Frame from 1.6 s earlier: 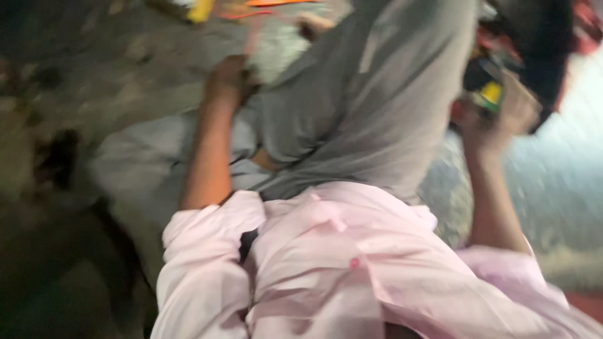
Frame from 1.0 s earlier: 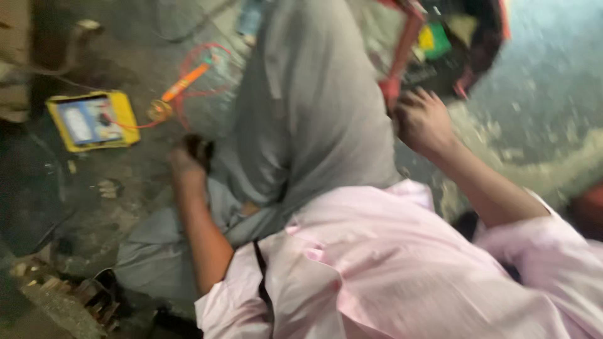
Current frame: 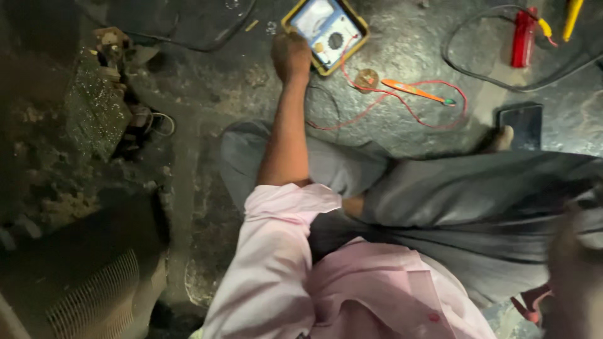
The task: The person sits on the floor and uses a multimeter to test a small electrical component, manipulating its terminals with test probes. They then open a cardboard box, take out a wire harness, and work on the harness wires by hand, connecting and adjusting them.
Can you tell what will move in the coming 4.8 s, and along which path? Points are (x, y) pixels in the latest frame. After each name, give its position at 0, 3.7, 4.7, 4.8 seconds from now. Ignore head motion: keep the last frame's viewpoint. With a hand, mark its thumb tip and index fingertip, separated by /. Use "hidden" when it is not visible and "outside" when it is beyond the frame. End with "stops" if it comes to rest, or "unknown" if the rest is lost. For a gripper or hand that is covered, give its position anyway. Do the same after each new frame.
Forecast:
blue and white Atlas box lid: hidden (536, 158) (332, 39) (332, 36)
left hand: (297, 21)/(291, 33) (422, 222)/(439, 140) (277, 52)/(278, 46) (272, 54)/(272, 48)
right hand: (546, 203)/(572, 190) outside (402, 56)/(391, 29) (406, 55)/(403, 30)

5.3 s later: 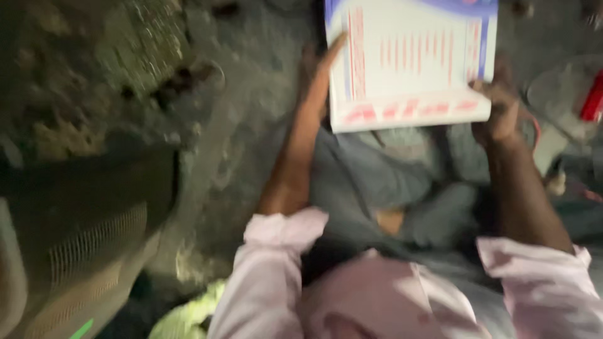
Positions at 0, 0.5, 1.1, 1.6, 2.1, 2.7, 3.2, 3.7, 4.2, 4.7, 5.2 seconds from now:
blue and white Atlas box lid: (411, 52) (413, 58) (415, 49) (410, 41) (413, 55) (415, 55) (412, 72) (375, 138) (378, 195) (387, 211) (399, 213)
brown cardboard box tray: hidden hidden hidden hidden hidden hidden (299, 135) (285, 194) (300, 220) (303, 220) (309, 171)
left hand: (343, 39)/(343, 43) (339, 44)/(346, 39) (330, 31)/(341, 26) (335, 3)/(349, 12) (318, 5)/outside (311, 9)/outside (285, 10)/outside (255, 81)/(278, 68) (284, 107)/(303, 73) (295, 108)/(316, 81) (276, 91)/(299, 74)
right hand: (470, 91)/(469, 56) (480, 87)/(481, 54) (490, 64)/(467, 54) (482, 28)/(454, 30) (486, 37)/(470, 32) (500, 25)/(479, 21) (518, 46)/(481, 48) (447, 130)/(433, 119) (344, 122)/(318, 74) (348, 136)/(326, 103) (401, 135)/(373, 91)

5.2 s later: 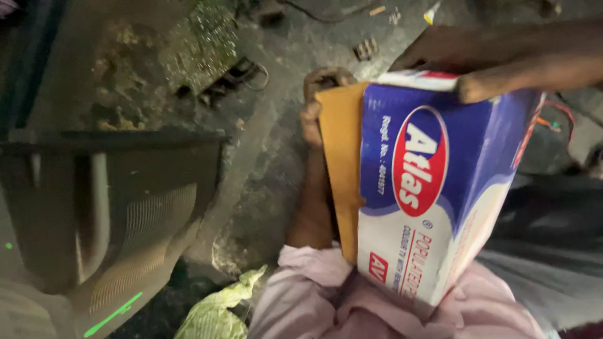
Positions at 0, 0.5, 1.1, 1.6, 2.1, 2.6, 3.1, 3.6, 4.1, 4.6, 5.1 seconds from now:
blue and white Atlas box lid: (443, 184) (487, 189) outside hidden hidden hidden hidden hidden hidden hidden hidden
brown cardboard box tray: (343, 165) (377, 147) (338, 112) (346, 97) (390, 113) (381, 111) (384, 114) (381, 110) (351, 100) (265, 56) (366, 35)
remote control in plastic wrap: hidden hidden (466, 102) (466, 102) (466, 102) (427, 79) outside (597, 128) stops
multicoloured wire harness bundle: hidden hidden (448, 137) (448, 137) (448, 137) (448, 137) (448, 137) (448, 137) (539, 97) (591, 104) (562, 108)
left hand: (314, 88)/(335, 74) (359, 128)/(291, 85) (275, 85)/(271, 75) (278, 71)/(268, 57) (306, 74)/(292, 59) (314, 89)/(295, 74) (306, 96)/(285, 82) (304, 96)/(285, 87) (263, 103)/(265, 92) (208, 75)/(210, 62) (309, 27)/(309, 34)
right hand: (446, 100)/(410, 75) (470, 99)/(443, 66) outside (570, 238)/outside unknown

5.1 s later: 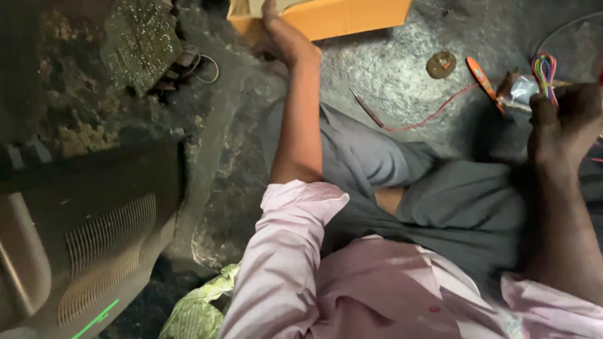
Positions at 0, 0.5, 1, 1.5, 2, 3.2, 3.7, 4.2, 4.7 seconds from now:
brown cardboard box tray: (318, 11) (329, 10) (300, 1) outside stops
multicoloured wire harness bundle: (546, 79) (535, 83) (523, 83) (518, 80) (455, 68) (462, 81) (465, 81) (456, 90) (435, 111)
thin yellow rubber band: hidden hidden hidden hidden hidden (454, 88) (454, 88) (443, 98) (432, 107)
left hand: (264, 1)/(268, 6) (305, 8)/outside (341, 11)/(271, 2) (327, 51)/(297, 24) (439, 68)/(446, 57) (446, 110)/(457, 69) (446, 112)/(460, 77) (433, 109)/(447, 79) (415, 117)/(428, 85)
right hand: (543, 105)/(556, 106) (532, 106)/(543, 108) (520, 103)/(536, 108) (511, 94)/(526, 98) (452, 93)/(462, 85) (459, 95)/(475, 83) (461, 98)/(474, 87) (450, 99)/(472, 94) (432, 111)/(446, 101)

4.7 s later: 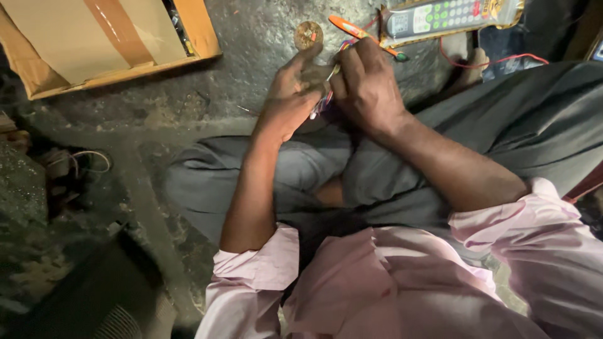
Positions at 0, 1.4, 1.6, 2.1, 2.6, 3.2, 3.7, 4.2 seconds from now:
multicoloured wire harness bundle: (330, 85) (340, 62) (331, 50) (316, 47) (326, 48) (336, 58) (321, 36) (326, 39)
thin yellow rubber band: (334, 72) (361, 40) (342, 58) (337, 57) (330, 53) (359, 39) (347, 55) hidden
left hand: (326, 86)/(322, 47) (327, 73)/(333, 68) (313, 57)/(324, 55) (303, 48)/(312, 38) (313, 49)/(323, 40) (320, 59)/(331, 56) (306, 47)/(309, 33) (314, 52)/(318, 39)
right hand: (336, 75)/(342, 61) (369, 30)/(369, 43) (370, 34)/(369, 40) (356, 61)/(356, 62) (348, 67)/(342, 52) (389, 14)/(387, 17) (344, 64)/(345, 48) (344, 64)/(348, 55)

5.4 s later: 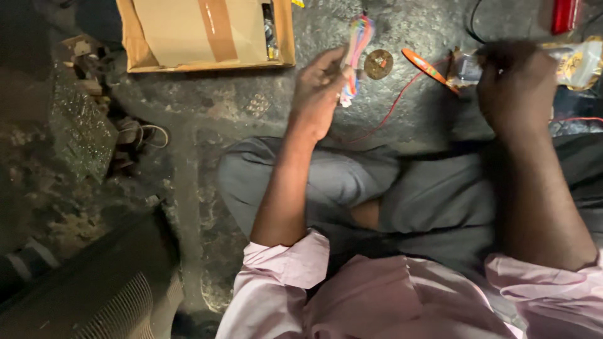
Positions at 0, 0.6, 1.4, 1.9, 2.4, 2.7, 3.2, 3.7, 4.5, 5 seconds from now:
multicoloured wire harness bundle: (354, 58) (369, 69) (377, 66) (372, 62) (373, 72) (364, 83) (382, 98) (404, 105) (445, 144) (370, 143)
white and dark connector cable: hidden hidden hidden hidden hidden (425, 67) (413, 88) (575, 32) outside outside
left hand: (350, 70)/(352, 51) (375, 78)/(370, 60) (367, 67)/(369, 49) (367, 64)/(360, 51) (372, 67)/(358, 51) (353, 77)/(349, 60) (407, 107)/(412, 79) (358, 103)/(349, 100) (455, 140)/(460, 131) (377, 100)/(380, 84)
right hand: (492, 61)/(496, 52) (403, 96)/(402, 87) (433, 66)/(425, 62) (408, 90)/(437, 67) (404, 105)/(405, 94) (459, 69)/(458, 73) (416, 94)/(422, 91) (600, 23)/(584, 35) outside outside

